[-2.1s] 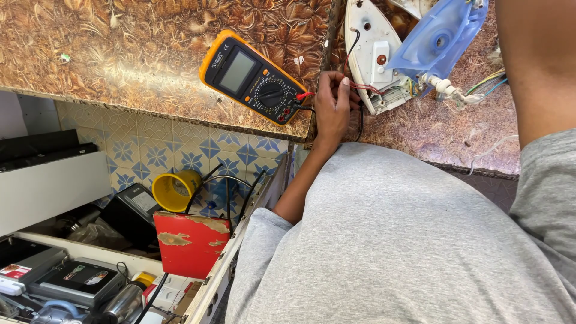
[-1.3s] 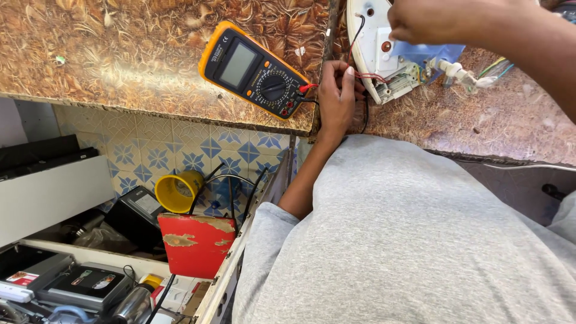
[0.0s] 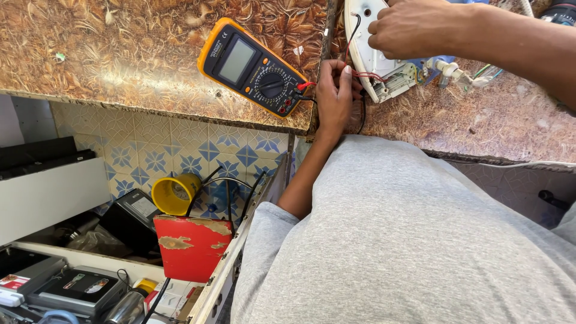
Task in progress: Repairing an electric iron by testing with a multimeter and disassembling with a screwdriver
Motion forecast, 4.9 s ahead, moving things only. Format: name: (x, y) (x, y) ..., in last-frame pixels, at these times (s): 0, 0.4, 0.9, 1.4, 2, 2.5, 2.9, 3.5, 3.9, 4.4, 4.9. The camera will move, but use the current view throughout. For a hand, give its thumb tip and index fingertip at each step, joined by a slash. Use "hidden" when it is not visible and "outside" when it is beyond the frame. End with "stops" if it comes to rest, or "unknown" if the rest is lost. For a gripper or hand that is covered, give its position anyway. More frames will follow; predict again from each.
right hand: (384, 50)/(391, 47) (384, 47)/(398, 44) (383, 44)/(395, 44) (375, 49)/(395, 44) (394, 50)/(396, 46) (381, 45)/(396, 45) (385, 53)/(386, 50) (382, 45)/(405, 45) (387, 42)/(390, 45) (386, 54)/(384, 49) (386, 41)/(406, 46)

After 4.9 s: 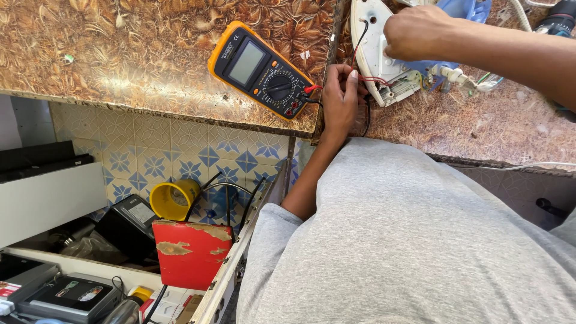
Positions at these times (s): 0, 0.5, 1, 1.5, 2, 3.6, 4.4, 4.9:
right hand: (389, 47)/(409, 51) (395, 51)/(394, 52) (389, 51)/(392, 49) (393, 52)/(395, 52) (385, 55)/(392, 49) (387, 54)/(389, 52) unknown

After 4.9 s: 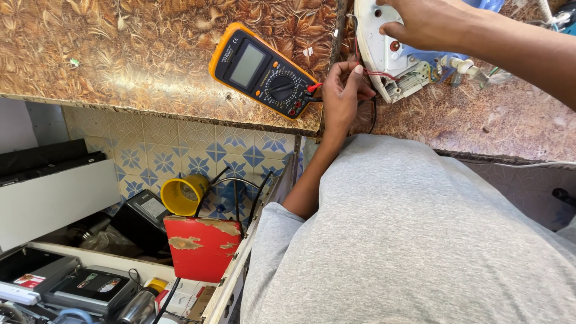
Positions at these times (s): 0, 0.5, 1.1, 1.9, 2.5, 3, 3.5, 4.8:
white iron base with soleplate: (386, 52) (387, 51) (391, 50) (398, 46) (397, 44) (396, 46) (397, 47) (392, 45)
left hand: (359, 67)/(359, 69) (359, 68)/(359, 69) (365, 68)/(365, 67) (371, 68)/(367, 61) (336, 47)/(369, 32) (338, 38)/(373, 27) (342, 34)/(375, 26) (348, 42)/(366, 29)

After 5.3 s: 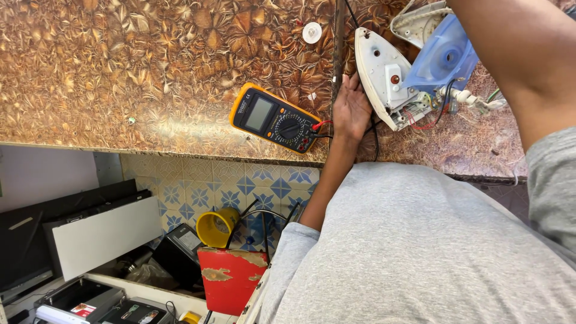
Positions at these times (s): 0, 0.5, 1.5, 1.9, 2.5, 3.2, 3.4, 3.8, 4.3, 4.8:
blue translucent iron handle housing: (445, 57) (445, 57) (445, 57) (445, 57) (445, 57) (485, 79) (488, 83) (497, 86) (525, 80) (525, 80)
left hand: (343, 81)/(361, 67) (344, 82)/(360, 68) (345, 83)/(362, 69) (348, 85)/(362, 73) (371, 87)/(361, 76) (370, 90)/(360, 78) (369, 90)/(359, 78) (370, 89)/(358, 76) (374, 83)/(359, 74) (373, 82)/(359, 73)

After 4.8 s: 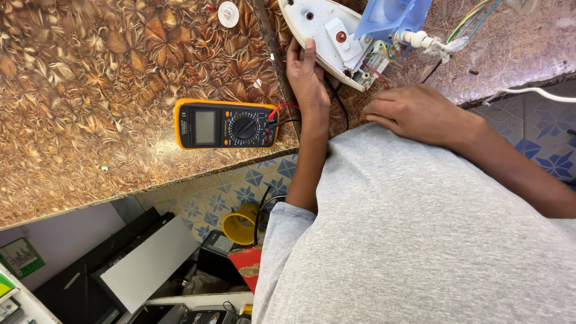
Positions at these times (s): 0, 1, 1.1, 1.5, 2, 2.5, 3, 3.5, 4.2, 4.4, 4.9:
white iron base with soleplate: (328, 40) (334, 43) (336, 43) (343, 36) (365, 37) (374, 35) (370, 32) (375, 31) (373, 35) (375, 41) (370, 56)
left hand: (310, 43)/(296, 36) (310, 42)/(296, 34) (309, 44)/(297, 35) (326, 50)/(310, 28) (349, 53)/(334, 26) (353, 55)/(339, 29) (344, 56)/(328, 32) (337, 55)/(323, 34) (315, 22)/(309, 9) (323, 24)/(316, 16) (329, 45)/(306, 34)
right hand: (368, 120)/(366, 113) (368, 88)/(371, 82) (367, 89)/(371, 83) (381, 79)/(385, 77) (404, 58)/(411, 62) (422, 49)/(426, 51) (421, 42)/(425, 51) (431, 38)/(433, 45) (426, 68)/(429, 65) (428, 78)/(432, 71) (427, 80)/(426, 70)

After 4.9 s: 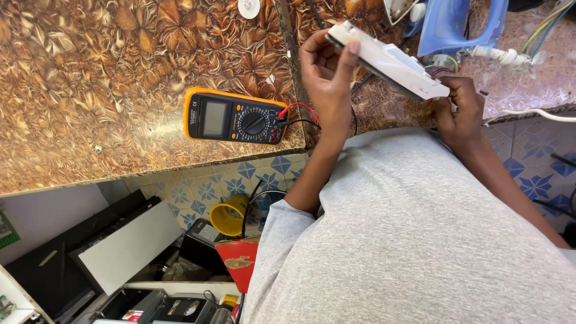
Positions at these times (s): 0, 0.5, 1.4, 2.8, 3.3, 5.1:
white iron base with soleplate: (390, 63) (409, 61) (404, 72) (384, 58) (387, 49) (383, 60)
left hand: (355, 48)/(330, 33) (375, 69)/(349, 48) (338, 79)/(338, 78) (302, 55)/(302, 61) (347, 57)/(341, 46) (387, 75)/(381, 74)
right hand: (440, 93)/(440, 83) (453, 79)/(447, 67) (454, 71)/(446, 60) (442, 61)/(440, 61) (435, 62)/(437, 58) outside

